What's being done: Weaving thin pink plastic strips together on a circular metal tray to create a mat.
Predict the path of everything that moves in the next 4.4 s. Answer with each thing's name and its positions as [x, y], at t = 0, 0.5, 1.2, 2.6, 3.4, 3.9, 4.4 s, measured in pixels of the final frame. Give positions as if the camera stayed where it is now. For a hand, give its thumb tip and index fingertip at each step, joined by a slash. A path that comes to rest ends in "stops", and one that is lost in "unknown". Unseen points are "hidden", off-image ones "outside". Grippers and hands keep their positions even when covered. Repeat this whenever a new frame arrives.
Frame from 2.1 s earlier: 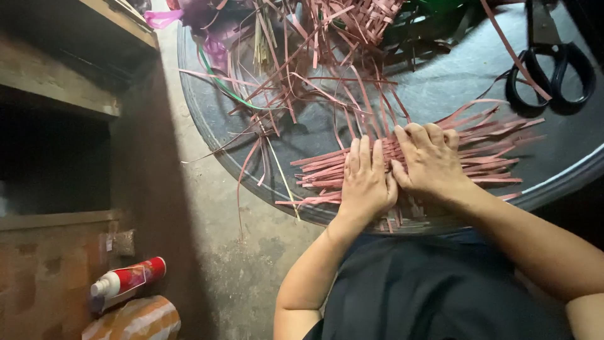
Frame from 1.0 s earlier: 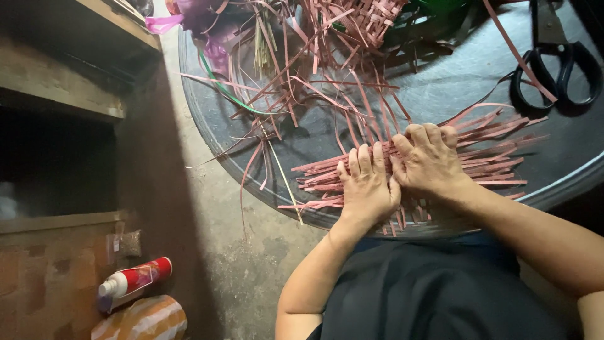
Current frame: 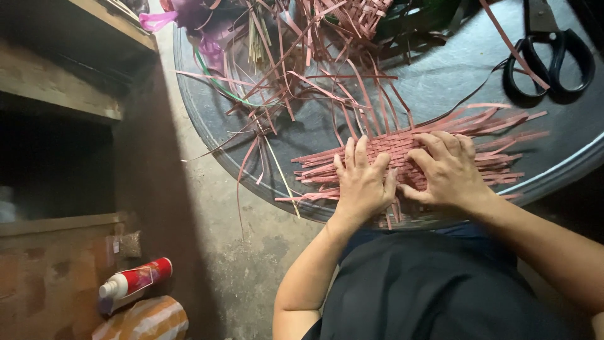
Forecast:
left hand: [397, 171]/[385, 160] [397, 171]/[385, 159] [396, 172]/[387, 159] [393, 172]/[381, 148] [392, 171]/[380, 152] [392, 171]/[377, 150] [391, 171]/[375, 148]
right hand: [397, 184]/[411, 155] [400, 186]/[409, 151] [399, 188]/[411, 151] [401, 185]/[410, 134] [395, 188]/[405, 144] [394, 187]/[405, 139] [390, 185]/[404, 138]

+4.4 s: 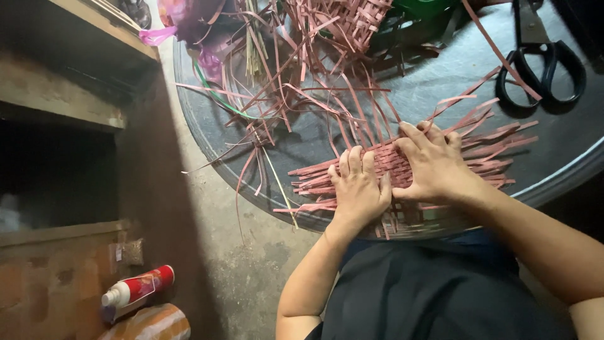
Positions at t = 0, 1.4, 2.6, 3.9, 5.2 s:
long pink plastic strip: hidden hidden hidden [366, 87] [411, 105]
left hand: [387, 176]/[372, 154] [389, 174]/[367, 141] [389, 176]/[371, 142] [388, 168]/[371, 148] [380, 125]/[380, 117]
right hand: [387, 190]/[400, 144] [393, 164]/[389, 130] [396, 162]/[396, 138] [375, 99]/[373, 91] [428, 86]/[429, 85]

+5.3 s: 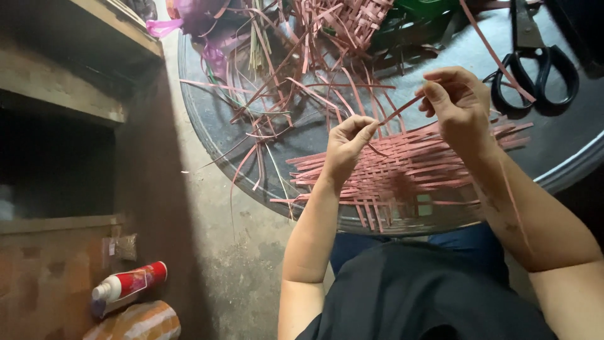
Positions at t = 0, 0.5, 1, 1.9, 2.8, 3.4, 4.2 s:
long pink plastic strip: [408, 105] [440, 97] [440, 109] [433, 116] [440, 104] [421, 119] [412, 116]
left hand: [377, 126]/[378, 123] [367, 116]/[365, 123] [371, 122]/[371, 115] [387, 134]/[378, 116] [391, 135]/[373, 118] [388, 136]/[373, 122] [370, 135]/[371, 123]
right hand: [428, 82]/[426, 81] [495, 71]/[480, 62] [548, 79]/[586, 35] [465, 113]/[459, 111] [413, 109]/[418, 114] [404, 111]/[409, 114] [419, 114]/[430, 114]

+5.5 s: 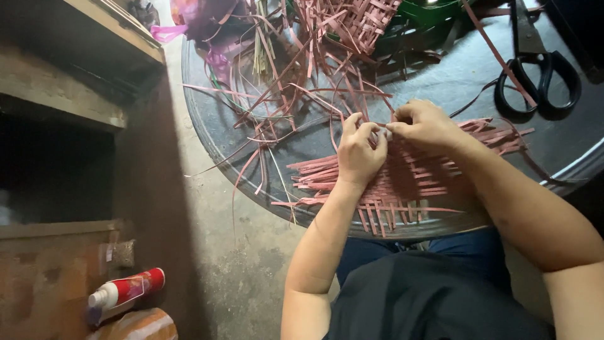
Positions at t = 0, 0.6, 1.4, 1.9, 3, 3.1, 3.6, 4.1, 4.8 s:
long pink plastic strip: [387, 127] [389, 130] [385, 127] [380, 129] [374, 132] [375, 132] [380, 128] [384, 131] [384, 132]
left hand: [380, 135]/[376, 131] [386, 133]/[377, 120] [363, 137]/[369, 126] [353, 141]/[361, 140] [151, 22]/[156, 31] [207, 19]/[213, 21] [331, 90]/[337, 84] [369, 143]/[375, 136] [374, 138]/[372, 134]
right hand: [392, 129]/[396, 129] [396, 132]/[401, 135] [397, 126]/[396, 116] [392, 138]/[389, 124] [391, 136]/[389, 122] [392, 135]/[389, 121] [406, 123]/[391, 115] [408, 125]/[398, 116] [409, 129]/[401, 118]

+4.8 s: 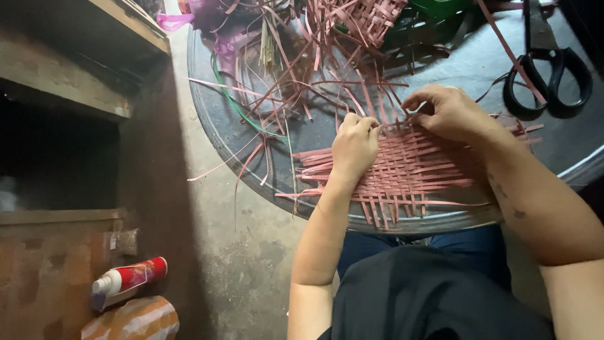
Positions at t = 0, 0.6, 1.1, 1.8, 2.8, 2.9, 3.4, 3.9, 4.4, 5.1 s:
pink woven mat: [394, 167] [394, 167] [392, 168] [391, 167] [389, 167] [389, 167] [390, 170] [386, 170] [381, 172] [381, 172]
long pink plastic strip: [390, 124] [379, 127] [379, 130] [379, 123] [372, 131] stops
left hand: [379, 129]/[377, 125] [376, 128]/[374, 130] [369, 122]/[369, 115] [361, 135]/[375, 124] [359, 135]/[356, 137] [359, 134]/[355, 138] [362, 137]/[360, 137] [361, 117]/[355, 121] [363, 116]/[362, 118] [354, 136]/[364, 131]
right hand: [415, 120]/[408, 109] [391, 130]/[385, 124] [391, 130]/[388, 127] [392, 124]/[390, 121] [389, 145]/[385, 123] [390, 145]/[385, 124] [381, 134]/[376, 128] [380, 131]/[380, 125] stops

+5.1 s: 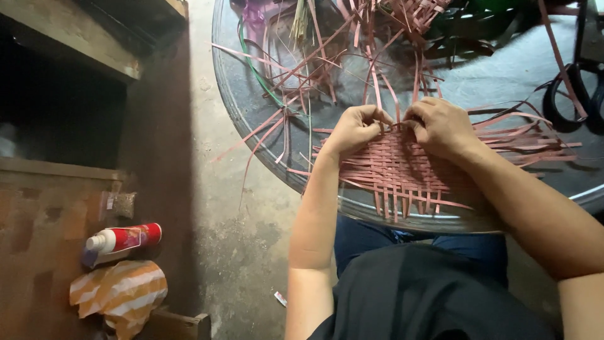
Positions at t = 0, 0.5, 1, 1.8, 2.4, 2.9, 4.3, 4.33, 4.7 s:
long pink plastic strip: [396, 125] [398, 124] [398, 124] [390, 124] [392, 125] [386, 126] [375, 125] stops
left hand: [378, 126]/[389, 122] [378, 134]/[390, 130] [386, 129]/[392, 106] [378, 130]/[379, 118] [381, 135]/[380, 121] [370, 129]/[375, 114] [360, 112]/[358, 115] [363, 113]/[359, 116] [367, 114]/[365, 115]
right hand: [407, 122]/[409, 119] [408, 121]/[410, 120] [408, 121]/[409, 118] [395, 138]/[398, 110] [398, 137]/[400, 117] [399, 136]/[401, 117] [389, 124]/[387, 123] stops

